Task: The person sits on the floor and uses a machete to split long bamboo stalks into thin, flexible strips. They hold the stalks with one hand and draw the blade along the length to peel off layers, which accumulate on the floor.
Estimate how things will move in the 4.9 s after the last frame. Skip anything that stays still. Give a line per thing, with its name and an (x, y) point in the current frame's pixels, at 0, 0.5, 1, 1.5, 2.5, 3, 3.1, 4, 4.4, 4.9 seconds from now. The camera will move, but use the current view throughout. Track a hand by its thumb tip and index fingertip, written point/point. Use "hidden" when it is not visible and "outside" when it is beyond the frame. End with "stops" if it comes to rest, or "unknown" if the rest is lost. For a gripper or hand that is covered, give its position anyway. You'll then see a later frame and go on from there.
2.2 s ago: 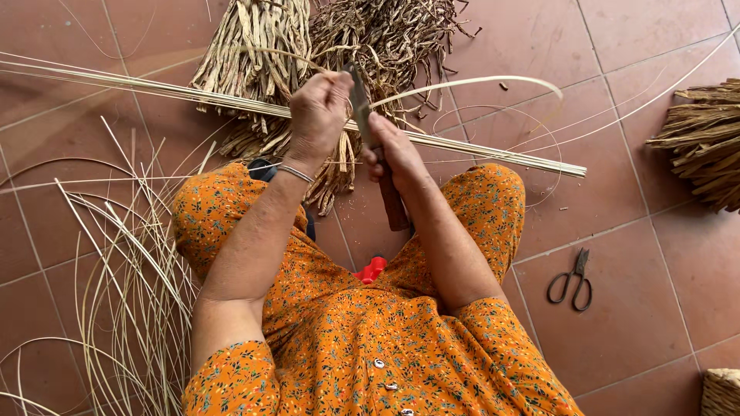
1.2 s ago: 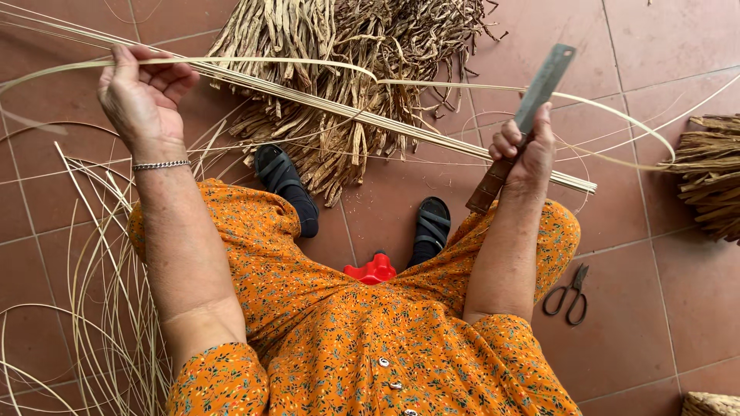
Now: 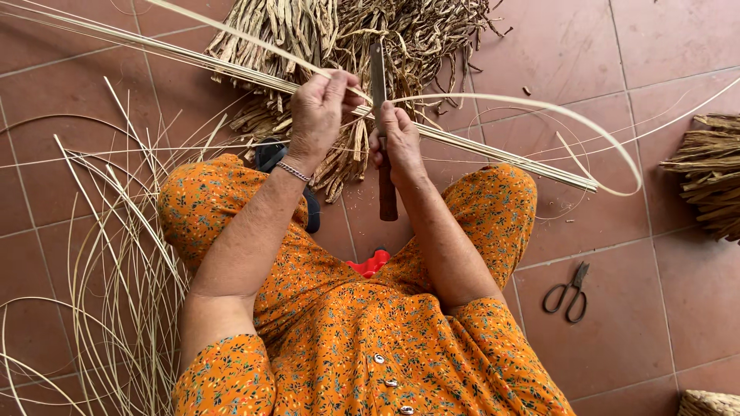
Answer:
machete with wooden handle: (383, 131) (440, 133) (481, 139) (384, 151) (422, 140) (453, 146) (454, 143) (372, 164) (386, 132) (395, 125)
long thin bamboo strip: (370, 102) (373, 107) (384, 113) (380, 115) (357, 114) (357, 122) (357, 120) (379, 107) (391, 99) (375, 96)
left hand: (342, 75)/(353, 83) (256, 66)/(274, 73) (227, 79)/(244, 83) (250, 72)/(270, 77) (286, 100)/(299, 104) (253, 110)/(267, 114) (253, 109)/(267, 112) unknown
right hand: (386, 104)/(375, 117) (454, 104)/(429, 113) (506, 115)/(482, 112) (389, 125)/(380, 133) (432, 113)/(417, 117) (471, 116)/(455, 121) (472, 116)/(454, 118) (375, 132)/(362, 142) (403, 104)/(373, 108) (417, 95)/(367, 89)

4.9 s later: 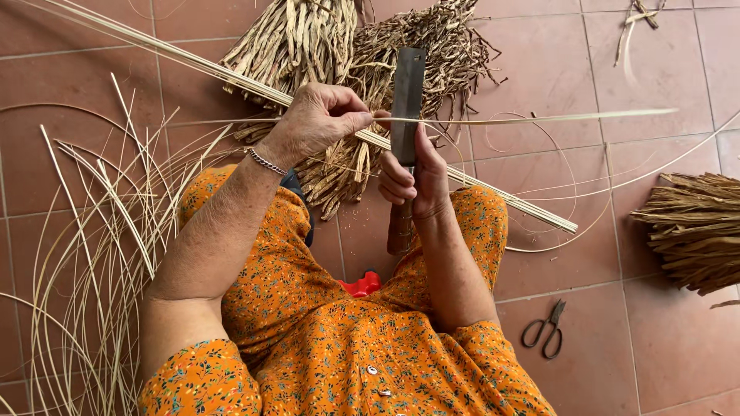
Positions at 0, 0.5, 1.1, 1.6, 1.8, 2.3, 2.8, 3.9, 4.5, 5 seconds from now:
machete with wooden handle: (404, 148) (399, 160) (350, 320) (379, 346) (431, 245) (471, 154) (470, 137) (384, 165) (408, 137) (408, 131)
long thin bamboo strip: (387, 119) (390, 140) (362, 296) (340, 300) (363, 260) (363, 189) (347, 150) (369, 159) (364, 136) (343, 129)
left hand: (369, 119)/(368, 119) (366, 137)/(363, 141) (337, 253)/(336, 242) (328, 276)/(312, 251) (353, 255)/(318, 243) (359, 190)/(299, 189) (342, 152)/(293, 152) (363, 159)/(341, 160) (323, 136)/(302, 138) (321, 133)/(291, 125)
right hand: (426, 122)/(380, 112) (420, 143)/(377, 133) (397, 303)/(356, 283) (421, 335)/(367, 307) (454, 265)/(407, 237) (497, 162)/(448, 145) (497, 121)/(460, 109) (399, 159)/(369, 161) (421, 126)/(391, 123) (420, 109)/(398, 111)

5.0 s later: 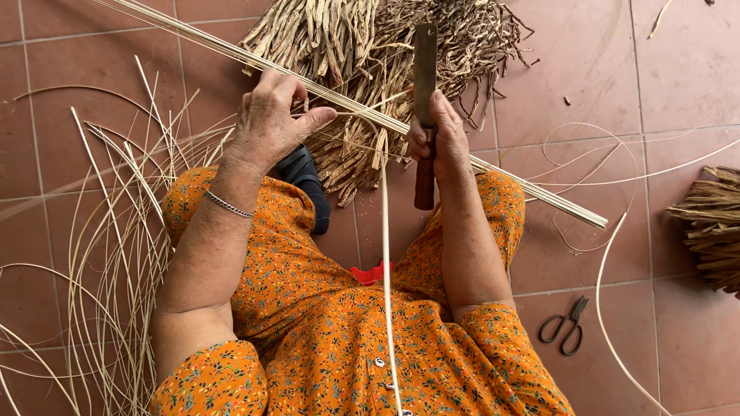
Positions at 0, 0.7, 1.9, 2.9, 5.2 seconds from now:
machete with wooden handle: (424, 116) (383, 131) (392, 126) (390, 134) (337, 167)
long thin bamboo strip: (356, 113) (359, 111) (346, 112) (364, 116) (378, 177)
left hand: (333, 117)/(302, 108) (350, 113)/(316, 109) (323, 112)/(312, 116) (348, 115)/(348, 124) unknown
right hand: (438, 92)/(415, 93) (391, 114)/(362, 110) (396, 97)/(384, 109) (403, 115)/(360, 109) (342, 174)/(348, 135)

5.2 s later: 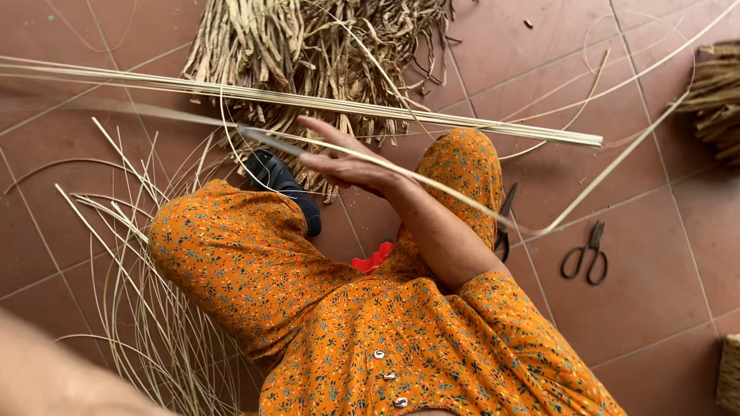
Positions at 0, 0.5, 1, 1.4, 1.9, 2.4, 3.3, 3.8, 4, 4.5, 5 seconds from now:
machete with wooden handle: (303, 154) (328, 142) (324, 134) (321, 129) (359, 119) (365, 103) (391, 86) (388, 94) (366, 114) (371, 132) (372, 149)
long thin bamboo strip: (347, 151) (361, 196) (365, 219) (315, 172) (261, 138) (237, 177) (249, 101) (236, 129) (262, 130) (259, 134) (258, 143)
right hand: (307, 159)/(305, 119) (314, 147)/(322, 118) (312, 148)/(318, 108) (311, 151)/(312, 115) (360, 98)/(333, 84) (346, 91)/(342, 69) (397, 52)/(379, 51) (401, 82)/(370, 62) (380, 90)/(344, 89) (387, 125)/(345, 108) (390, 143)/(347, 129)

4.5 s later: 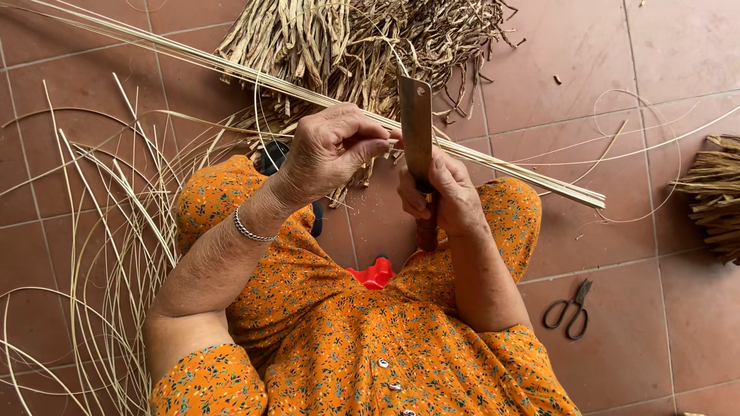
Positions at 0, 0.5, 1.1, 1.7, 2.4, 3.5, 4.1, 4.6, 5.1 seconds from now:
machete with wooden handle: (420, 159) (418, 175) (416, 181) (444, 170) (431, 159) (431, 154) (411, 157) (404, 159) (400, 226)
long thin bamboo strip: (312, 139) (310, 147) (309, 149) (320, 148) (328, 150) (379, 144) (384, 143) (384, 147) (376, 235)
left hand: (388, 147)/(388, 133) (385, 163)/(385, 152) (384, 171)/(382, 163) (378, 162)/(380, 153) (378, 159)/(385, 143) (378, 152)/(383, 142) (377, 149)/(381, 140) (373, 148)/(374, 148) (367, 226)/(374, 222)
right hand: (440, 156)/(396, 130) (440, 174)/(395, 151) (439, 184)/(399, 170) (468, 172)/(430, 150) (458, 162)/(419, 139) (455, 148)/(409, 123) (437, 147)/(396, 130) (427, 148)/(382, 136) (429, 232)/(392, 253)

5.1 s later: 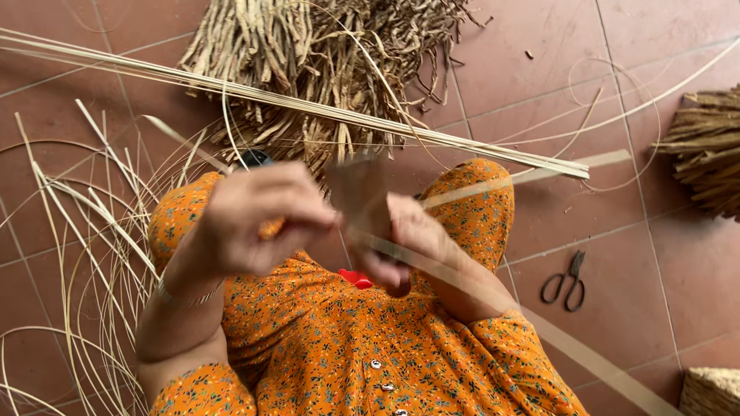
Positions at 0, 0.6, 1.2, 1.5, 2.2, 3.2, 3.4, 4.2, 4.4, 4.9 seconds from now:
machete with wooden handle: (370, 220) (341, 375) (458, 114) (476, 91) (365, 131) (411, 94) (416, 95) (364, 136) (363, 215) outside
long thin bamboo strip: (345, 231) (300, 368) (327, 160) (327, 133) (351, 128) (317, 108) (305, 110) (350, 130) (345, 233) outside
left hand: (333, 224)/(338, 219) (287, 364)/(280, 315) (315, 164)/(286, 166) (308, 133)/(288, 135) (350, 128)/(324, 128) (307, 113)/(288, 118) (295, 115)/(290, 115) (342, 134)/(337, 137) (334, 234)/(316, 224) outside/(271, 408)
right hand: (399, 222)/(366, 246) (395, 350)/(324, 360) (492, 92)/(438, 84) (508, 63)/(464, 51) (375, 116)/(348, 128) (421, 61)/(397, 71) (426, 63)/(402, 75) (381, 130)/(345, 128) (406, 215)/(357, 231) outside

